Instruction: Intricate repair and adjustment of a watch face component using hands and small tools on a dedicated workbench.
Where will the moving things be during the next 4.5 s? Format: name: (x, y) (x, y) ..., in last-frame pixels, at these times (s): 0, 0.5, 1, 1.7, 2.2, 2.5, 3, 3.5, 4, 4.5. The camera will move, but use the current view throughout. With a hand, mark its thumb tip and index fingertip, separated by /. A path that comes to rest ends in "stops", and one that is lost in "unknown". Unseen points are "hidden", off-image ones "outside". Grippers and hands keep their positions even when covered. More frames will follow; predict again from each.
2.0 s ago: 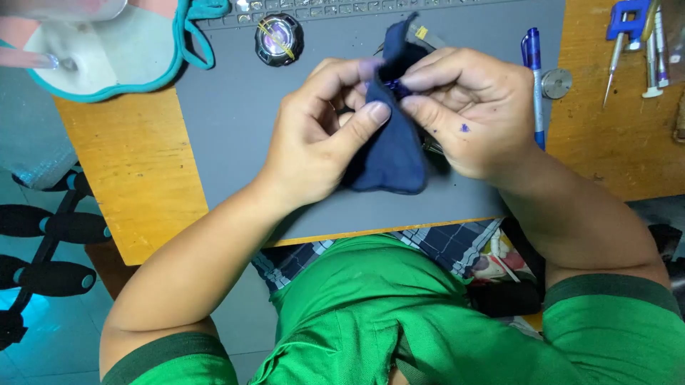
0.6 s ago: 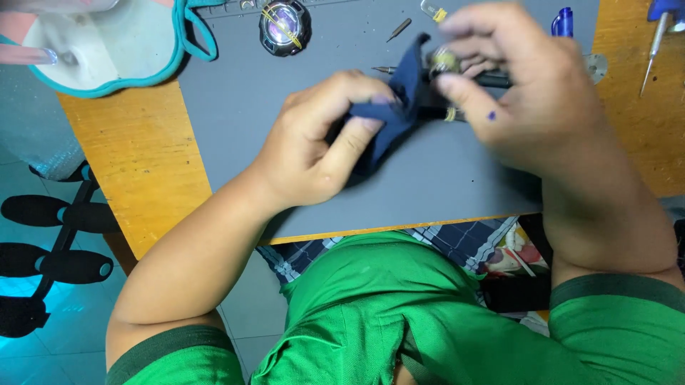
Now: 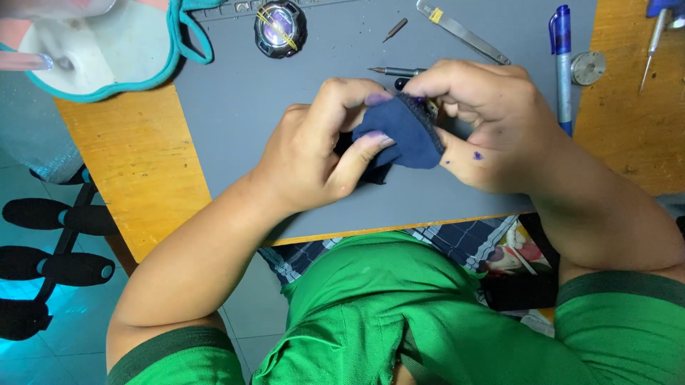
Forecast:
navy blue cloth: (400, 130) (373, 107) (367, 77) stops
blue watch case ring: hidden (438, 57) (364, 105) (350, 114) (350, 114) (354, 122) (353, 126) (357, 131) (362, 133) (368, 139)
coiled metal watch bracelet with yellow band: (428, 106) (475, 67) (409, 114) (405, 108) (393, 114) (393, 116) (394, 114) (394, 117) (396, 123) (398, 132)
left hand: (385, 136)/(380, 97) (385, 118)/(361, 76) (380, 111)/(388, 82) (392, 126)/(398, 86) (380, 125)/(382, 100) (383, 130)/(384, 99) (383, 131)/(381, 102) (386, 134)/(383, 106) (389, 139)/(390, 112) (387, 144)/(397, 118)
right hand: (402, 127)/(409, 99) (434, 68)/(440, 62) (382, 120)/(387, 98) (399, 111)/(412, 96) (390, 128)/(405, 102) (403, 111)/(408, 107) (409, 114)/(420, 116) (411, 113)/(416, 118) (416, 116)/(421, 121) (421, 129)/(422, 125)

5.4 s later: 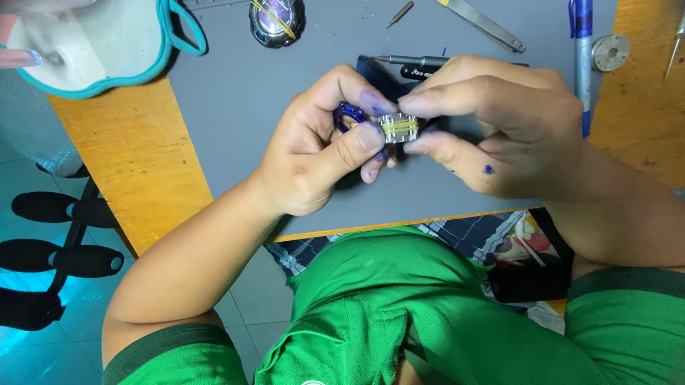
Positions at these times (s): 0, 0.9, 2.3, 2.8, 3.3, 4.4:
blue watch case ring: (349, 117) (343, 107) (347, 114) (346, 117) (351, 121) (362, 126)
coiled metal watch bracelet with yellow band: (398, 128) (395, 123) (385, 122) (390, 119) (398, 120) (395, 121)
left hand: (376, 132)/(378, 116) (367, 117)/(378, 104) (383, 125)/(374, 109) (382, 120)/(379, 111) (386, 127)/(384, 112) (378, 126)/(375, 117)
right hand: (404, 133)/(414, 104) (401, 122)/(430, 113) (390, 123)/(405, 121) (392, 121)/(408, 116) (397, 124)/(412, 128) (392, 118)/(401, 105)

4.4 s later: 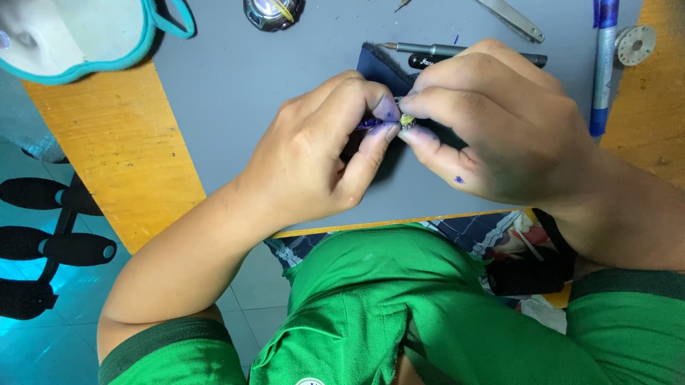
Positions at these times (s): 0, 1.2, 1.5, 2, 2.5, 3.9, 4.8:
blue watch case ring: (369, 124) (362, 142) (355, 140) (353, 142) (357, 139) (408, 89) (350, 69)
coiled metal watch bracelet with yellow band: (407, 119) (407, 128) (401, 124) (401, 131) (414, 140) (421, 89) (439, 73)
left hand: (387, 125)/(384, 114) (392, 140)/(380, 132) (387, 133)/(377, 129) (386, 138)/(377, 135) (393, 143)/(385, 135) (398, 115)/(410, 44) (358, 61)/(370, 31)
right hand: (402, 115)/(414, 101) (409, 141)/(428, 125) (410, 119)/(410, 133) (408, 131)/(418, 142) (394, 153)/(415, 117) (409, 102)/(438, 71) (436, 85)/(471, 16)

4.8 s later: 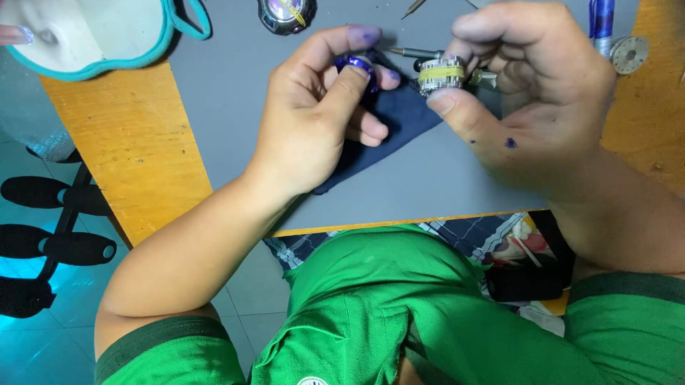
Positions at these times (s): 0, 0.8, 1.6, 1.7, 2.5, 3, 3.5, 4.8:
blue watch case ring: (356, 73) (401, 85) (411, 86) (411, 86) (412, 88) (414, 94) (419, 93) (427, 128)
coiled metal watch bracelet with yellow band: (440, 77) (418, 87) (426, 88) (426, 87) (427, 90) (418, 95) (418, 92) (421, 128)
left hand: (364, 65)/(376, 38) (390, 109)/(403, 43) (399, 113)/(416, 53) (399, 113)/(415, 53) (405, 119)/(417, 58) (410, 126)/(416, 64) (413, 124)/(409, 56) (419, 153)/(428, 91)
right hand: (437, 88)/(470, 25) (402, 90)/(432, 72) (422, 82)/(434, 73) (424, 79)/(431, 71) (434, 89)/(434, 75) (424, 95)/(430, 84) (429, 93)/(438, 56) (434, 151)/(446, 113)

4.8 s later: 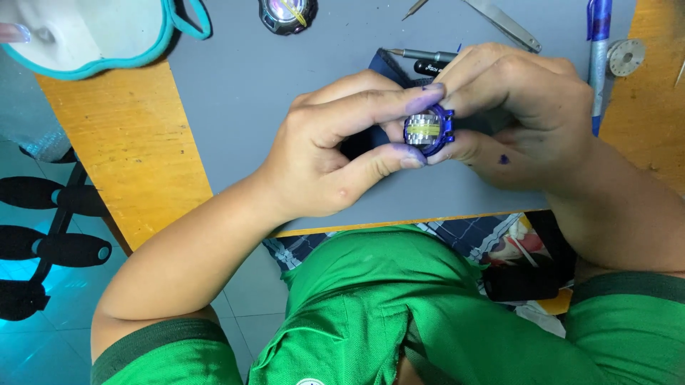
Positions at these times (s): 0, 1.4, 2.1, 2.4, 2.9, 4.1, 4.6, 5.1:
blue watch case ring: (428, 129) (423, 109) (419, 121) (419, 124) (424, 128) (407, 112) (416, 125) (415, 108)
coiled metal watch bracelet with yellow band: (422, 129) (432, 104) (429, 116) (431, 120) (433, 124) (420, 114) (420, 126) (425, 110)
left hand: (420, 155)/(429, 92) (403, 113)/(418, 97) (404, 124)/(415, 112) (404, 123)/(422, 116) (405, 125)/(424, 124) (421, 139)/(421, 106) (415, 148)/(431, 101) (412, 129)/(427, 71)
right hand: (435, 152)/(447, 114) (406, 130)/(427, 68) (400, 142)/(416, 85) (396, 144)/(423, 86) (403, 145)/(434, 84) (403, 134)/(413, 83) (402, 158)/(419, 93) (406, 143)/(425, 77)

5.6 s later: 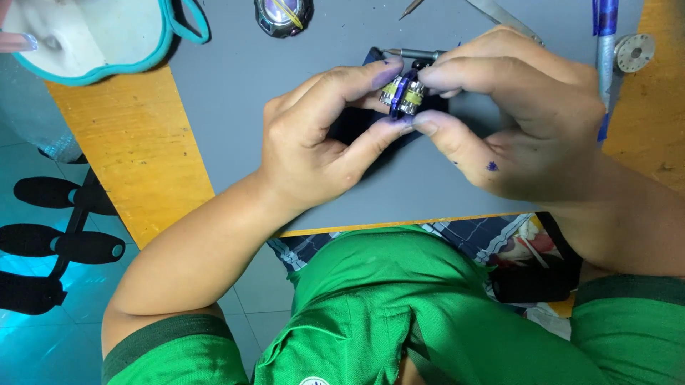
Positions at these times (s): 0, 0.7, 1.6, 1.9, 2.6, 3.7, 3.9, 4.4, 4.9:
blue watch case ring: (401, 95) (411, 89) (411, 118) (417, 120) (421, 133) (410, 105) (400, 94) (395, 82) (411, 90)
coiled metal watch bracelet with yellow band: (402, 95) (412, 90) (416, 117) (417, 120) (421, 136) (422, 94) (419, 82) (417, 82) (425, 93)
left hand: (411, 121)/(391, 67) (410, 126)/(399, 48) (417, 144)/(423, 86) (412, 156)/(417, 85) (394, 140)/(416, 114) (392, 98)/(404, 82) (387, 94)/(396, 76) (373, 97)/(398, 50) (401, 123)/(415, 61)
right hand: (418, 102)/(432, 79) (420, 95)/(433, 70) (421, 133)/(438, 95) (432, 130)/(436, 93) (442, 148)/(441, 108) (433, 96)/(426, 71) (420, 80)/(431, 58) (417, 97)/(438, 48) (431, 88)/(429, 82)

